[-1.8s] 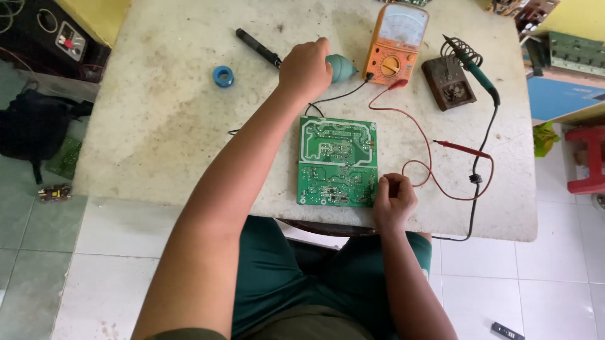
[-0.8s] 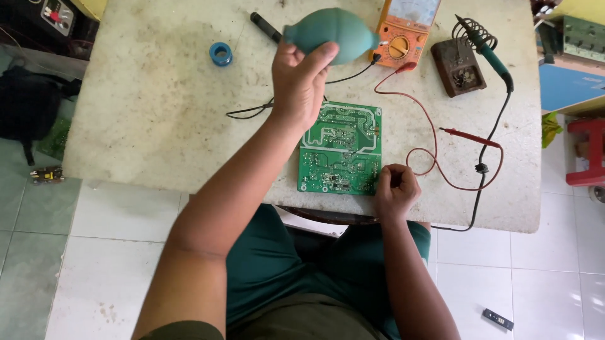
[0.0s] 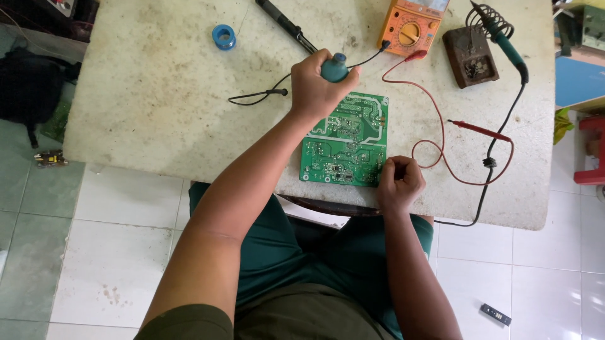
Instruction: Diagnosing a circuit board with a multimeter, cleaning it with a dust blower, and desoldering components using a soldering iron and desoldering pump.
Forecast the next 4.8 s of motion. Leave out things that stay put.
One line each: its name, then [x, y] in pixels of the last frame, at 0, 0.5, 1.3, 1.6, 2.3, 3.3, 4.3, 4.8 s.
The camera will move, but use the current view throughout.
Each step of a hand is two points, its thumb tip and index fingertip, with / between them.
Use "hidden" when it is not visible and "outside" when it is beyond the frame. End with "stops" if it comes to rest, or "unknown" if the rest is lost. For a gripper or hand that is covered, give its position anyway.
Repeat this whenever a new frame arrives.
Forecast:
teal rubber dust blower: [334, 70] [341, 60] [396, 78] [403, 112] [353, 149] [299, 99] [322, 82] [321, 79]
left hand: [358, 70]/[336, 79] [364, 60]/[345, 70] [418, 74]/[400, 79] [423, 108]/[410, 111] [373, 149]/[354, 153] [320, 91]/[304, 105] [335, 93]/[326, 73] [326, 83]/[318, 81]
right hand: [393, 163]/[389, 164] [393, 163]/[388, 164] [393, 164]/[388, 165] [412, 175]/[402, 176] [422, 188]/[405, 179] [409, 176]/[402, 182] [407, 173]/[399, 180] [405, 172]/[398, 179]

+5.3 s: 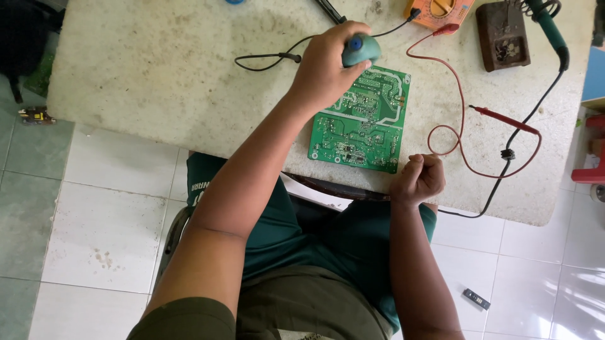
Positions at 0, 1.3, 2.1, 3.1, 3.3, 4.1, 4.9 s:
teal rubber dust blower: [361, 50] [371, 55] [343, 79] [363, 96] [369, 119] [398, 148] [345, 143]
left hand: [369, 63]/[369, 33] [383, 65]/[368, 64] [357, 92]/[340, 85] [364, 113]/[372, 82] [367, 125]/[370, 113] [397, 153]/[397, 142] [355, 158]/[342, 141]
right hand: [420, 157]/[413, 164] [419, 157]/[412, 163] [419, 157]/[412, 164] [420, 157]/[411, 165] [421, 155]/[412, 163] [420, 157]/[412, 169] [433, 166]/[414, 164]

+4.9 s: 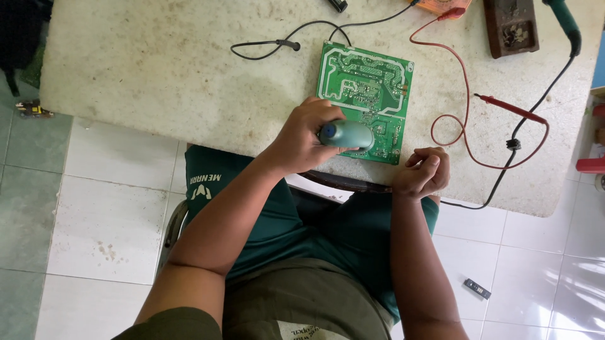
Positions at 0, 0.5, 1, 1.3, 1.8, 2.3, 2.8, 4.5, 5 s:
teal rubber dust blower: [347, 135] [338, 132] [308, 116] [300, 107] [316, 80] [354, 90] [381, 98] [368, 13] hidden
left hand: [357, 150]/[343, 133] [345, 146]/[340, 132] [316, 127]/[308, 111] [309, 112]/[292, 108] [328, 92]/[314, 80] [365, 102]/[351, 96] [388, 122]/[379, 93] unknown
right hand: [437, 158]/[417, 156] [434, 154]/[415, 157] [430, 150]/[414, 156] [430, 149]/[414, 155] [429, 151]/[415, 156] [429, 151]/[414, 155] [429, 151]/[415, 155] [425, 149]/[412, 159] [423, 150]/[413, 158]

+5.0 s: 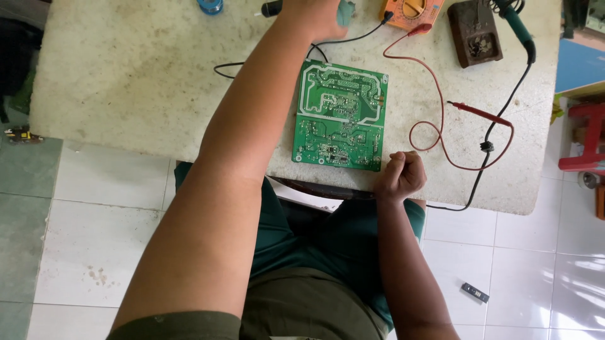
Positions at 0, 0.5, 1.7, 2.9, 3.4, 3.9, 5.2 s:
black desoldering pump: hidden [357, 8] [249, 106] [249, 100] [225, 130] [225, 131] [230, 135]
right hand: [401, 155]/[393, 163] [400, 154]/[391, 163] [403, 153]/[392, 163] [421, 140]/[417, 143] unknown

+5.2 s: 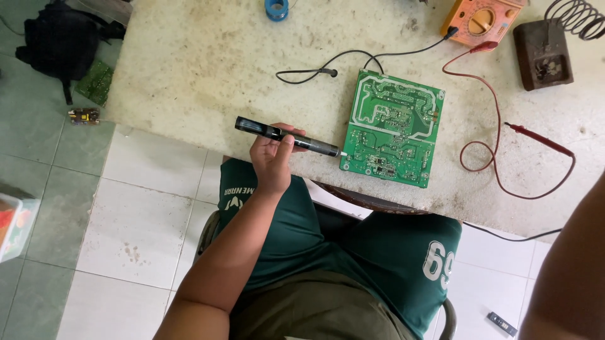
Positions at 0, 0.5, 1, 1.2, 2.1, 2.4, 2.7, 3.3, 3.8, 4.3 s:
black desoldering pump: [288, 138] [290, 135] [290, 136] [290, 136] [290, 137] [290, 137] [291, 136] [294, 126] [335, 111] [336, 117]
teal-handled soldering iron: hidden hidden [573, 205] [524, 207] [469, 183] [470, 182] [471, 181] [482, 173] [448, 172] [458, 172]
left hand: [293, 135]/[293, 130] [294, 135]/[294, 129] [292, 136]/[294, 129] [292, 136]/[294, 129] [293, 136]/[294, 130] [292, 137]/[295, 130] [293, 137]/[295, 130] [298, 127]/[296, 112] [340, 116]/[340, 101] [343, 119]/[339, 108]

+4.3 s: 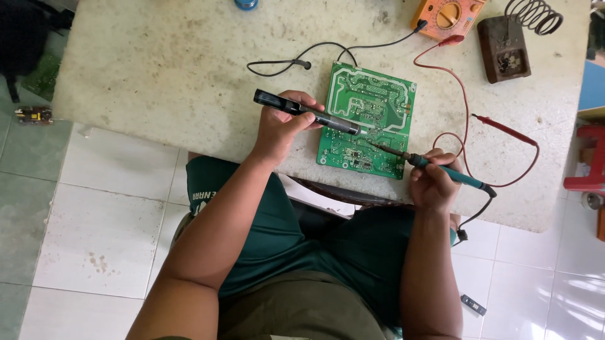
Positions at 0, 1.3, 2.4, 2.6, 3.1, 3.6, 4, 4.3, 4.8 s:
black desoldering pump: [308, 112] [306, 115] [261, 108] [244, 115] [263, 121] [272, 123] [247, 118] [240, 115] [277, 105]
teal-handled soldering iron: [429, 165] [421, 164] [426, 163] [426, 163] [426, 163] [427, 163] [429, 158] [414, 150] [406, 150]
left hand: [315, 114]/[311, 103] [315, 119]/[310, 112] [284, 110]/[274, 106] [260, 113]/[259, 117] [248, 103]/[278, 135] [277, 124]/[271, 111] [265, 124]/[264, 119] [253, 113]/[255, 110] [282, 100]/[281, 94]
right hand: [428, 168]/[433, 165] [416, 165]/[422, 162] [423, 165]/[427, 162] [424, 166]/[428, 162] [424, 166]/[428, 162] [425, 167]/[430, 163] [434, 166]/[434, 159] [416, 153]/[423, 148] [418, 159]/[423, 154]

